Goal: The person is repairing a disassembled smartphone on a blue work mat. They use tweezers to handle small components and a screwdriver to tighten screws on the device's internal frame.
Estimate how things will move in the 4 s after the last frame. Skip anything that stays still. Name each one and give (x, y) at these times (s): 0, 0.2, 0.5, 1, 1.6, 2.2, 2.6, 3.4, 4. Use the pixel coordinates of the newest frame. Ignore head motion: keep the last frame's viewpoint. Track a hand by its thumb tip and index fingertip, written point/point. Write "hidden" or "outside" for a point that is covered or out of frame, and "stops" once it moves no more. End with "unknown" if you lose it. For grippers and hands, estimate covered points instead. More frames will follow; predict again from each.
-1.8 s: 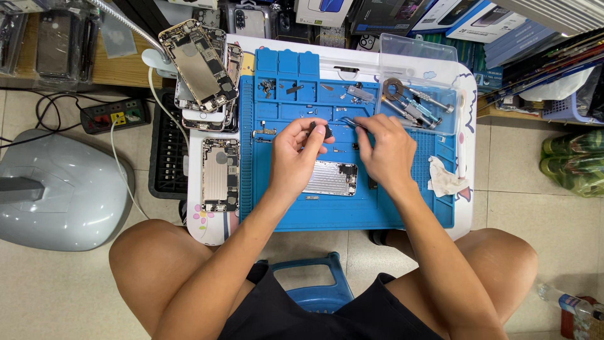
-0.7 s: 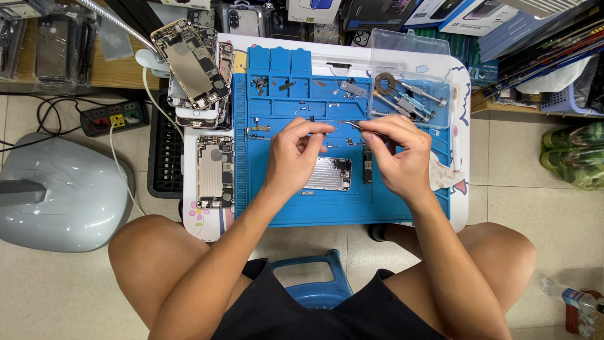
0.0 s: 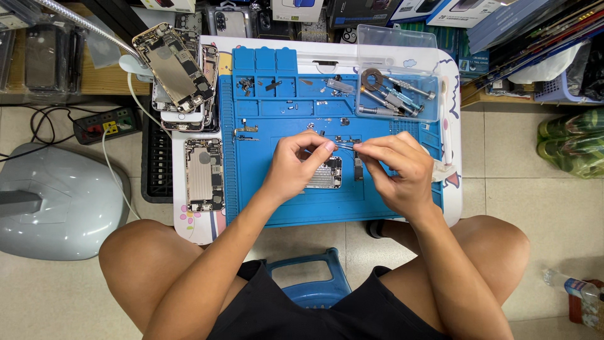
curved metal tweezers: (357, 146) (357, 147) (353, 147) (349, 148) (348, 149) (369, 143) (367, 148) (368, 152) (367, 154)
small black phone component with flex cable: (319, 144) (323, 142) (331, 146) (334, 150) (334, 151) (328, 142) (331, 145) (335, 152) (335, 152)
left hand: (333, 143)/(338, 148) (328, 140)/(336, 146) (330, 143)/(342, 147) (326, 145)/(342, 148) (325, 145)/(342, 147) (333, 146)/(341, 136) (331, 152)/(333, 138) (337, 161)/(343, 144) (337, 160)/(342, 144)
right hand: (361, 147)/(353, 149) (364, 147)/(356, 148) (360, 150)/(354, 148) (357, 152)/(352, 152) (357, 151)/(350, 152) (369, 144)/(365, 137) (367, 144)/(361, 139) (364, 148)/(357, 149) (364, 149)/(357, 150)

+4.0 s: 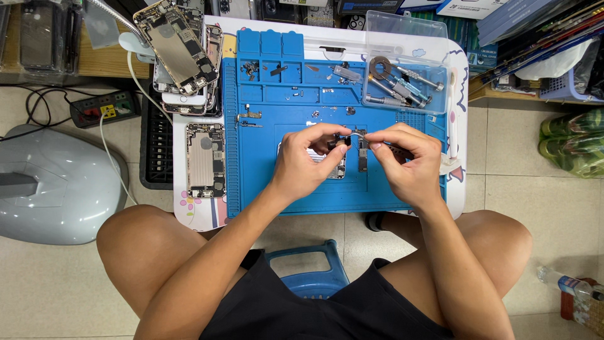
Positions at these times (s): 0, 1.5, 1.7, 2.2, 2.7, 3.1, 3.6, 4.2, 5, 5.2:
curved metal tweezers: (376, 143) (369, 153) (367, 157) (366, 165) (371, 169) (380, 174) (384, 175) (409, 152) (404, 171) (404, 171)
small black phone component with flex cable: (342, 141) (342, 147) (343, 150) (343, 153) (343, 150) (342, 152) (345, 154) (335, 140) stops
left hand: (343, 149)/(350, 132) (347, 157)/(350, 141) (346, 160)/(352, 145) (347, 162)/(353, 151) (349, 159)/(349, 150) (347, 161)/(347, 152) (351, 163)/(350, 151) (338, 145)/(334, 123) (338, 149)/(335, 143) (337, 152)/(333, 144)
right hand: (372, 138)/(365, 139) (354, 155)/(352, 144) (353, 160)/(351, 148) (351, 166)/(350, 151) (352, 163)/(353, 152) (351, 163)/(351, 154) (351, 165)/(355, 157) (401, 148)/(402, 148) (342, 154)/(341, 142) (336, 156)/(337, 142)

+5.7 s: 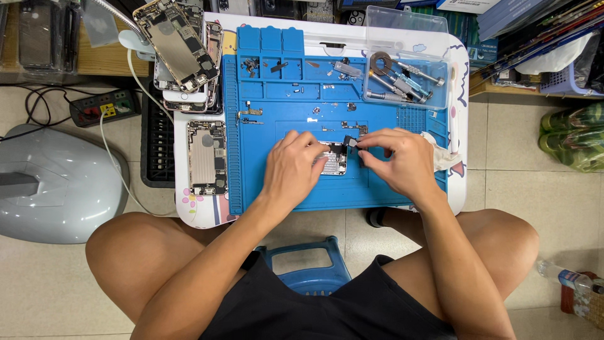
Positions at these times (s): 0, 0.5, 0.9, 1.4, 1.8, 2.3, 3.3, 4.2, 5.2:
small black phone component with flex cable: (349, 143) (337, 149) stops
right hand: (364, 150)/(360, 146) (350, 155)/(347, 154) (350, 154)/(344, 153) (349, 154)/(344, 151) (347, 154)/(343, 151) (346, 151)/(343, 147) (344, 151)/(343, 149) (348, 150)/(346, 150) (348, 148)/(345, 145)

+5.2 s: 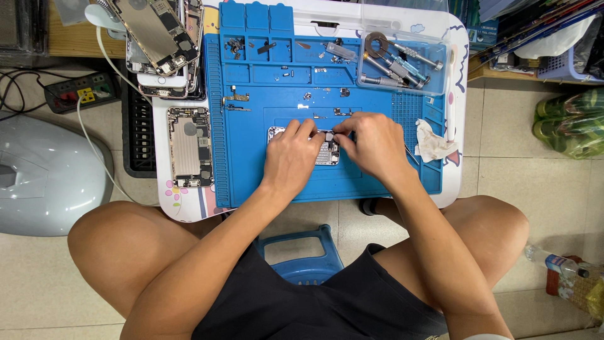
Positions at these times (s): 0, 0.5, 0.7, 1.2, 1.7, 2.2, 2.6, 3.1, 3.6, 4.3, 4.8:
curved metal tweezers: (411, 154) (411, 154) (411, 154) (411, 154) (411, 154) (411, 154) (411, 154) (411, 154) (403, 131) (359, 144) (357, 146)
small black phone component with flex cable: (328, 137) (329, 137) (329, 136) (329, 137) (331, 138) (330, 137) (357, 133) (381, 133) stops
left hand: (316, 139)/(319, 141) (320, 137)/(320, 141) (321, 138)/(321, 141) (317, 139)/(319, 140) (314, 139)/(316, 141) (317, 137)/(316, 140) (315, 144)/(315, 139) (323, 149)/(323, 148) (320, 147)/(320, 149) (321, 146)/(321, 149) (314, 144)/(318, 147)
right hand: (342, 136)/(339, 133) (341, 135)/(338, 133) (342, 136)/(339, 132) (344, 136)/(338, 135) (341, 142)/(337, 135) (345, 139)/(342, 139) (365, 134)/(366, 135) (393, 139)/(392, 139) (402, 135)/(409, 128) (361, 144)/(359, 140) (360, 145)/(358, 144)

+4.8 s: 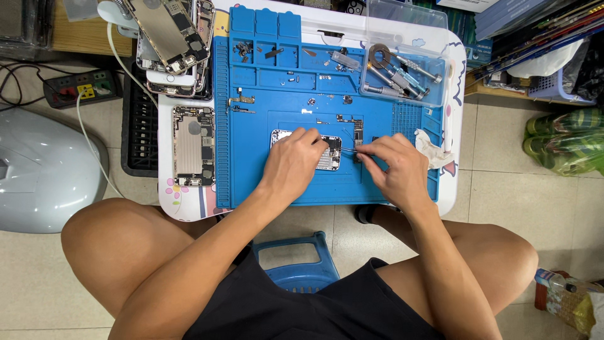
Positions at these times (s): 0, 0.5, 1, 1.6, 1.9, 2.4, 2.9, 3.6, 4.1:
curved metal tweezers: (359, 152) (392, 137) (405, 140) (354, 146) (350, 144) (346, 141) (344, 139) (397, 127) (369, 147)
left hand: (315, 149)/(319, 152) (325, 151)/(326, 149) (337, 161)/(333, 149) (336, 166)/(333, 151) stops
right hand: (360, 152)/(359, 151) (391, 138)/(390, 134) (406, 145)/(406, 136) (358, 147)/(357, 145) (355, 147)/(356, 145) (355, 138)/(358, 142) (354, 140)/(357, 143) (392, 129)/(393, 125) (373, 151)/(371, 147)

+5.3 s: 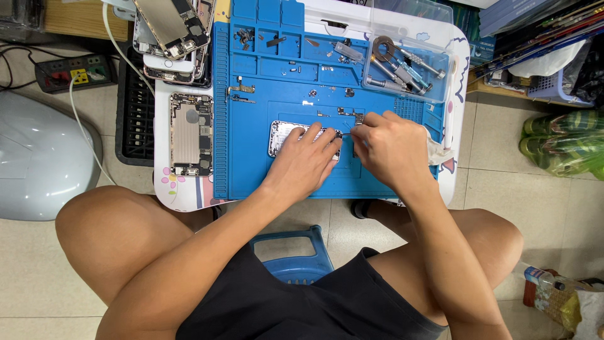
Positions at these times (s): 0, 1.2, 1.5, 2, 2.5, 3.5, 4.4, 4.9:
curved metal tweezers: (350, 133) (414, 138) hidden hidden hidden (419, 149) stops
small black phone component with flex cable: (382, 137) (382, 137) (382, 137) (385, 139) (386, 140) (341, 135) (330, 134) (332, 133)
left hand: (336, 162)/(337, 144) (331, 161)/(331, 145) (327, 156)/(327, 145) (321, 143)/(323, 143) (314, 140)/(318, 144) (315, 145)/(320, 146) (311, 147)/(318, 146) (312, 145)/(320, 140)
right hand: (358, 135)/(360, 137) (409, 142)/(414, 132) (394, 145)/(393, 134) (393, 145)/(392, 137) (388, 144)/(394, 141) (346, 141)/(353, 137) (341, 142)/(343, 135) (342, 139)/(345, 134)

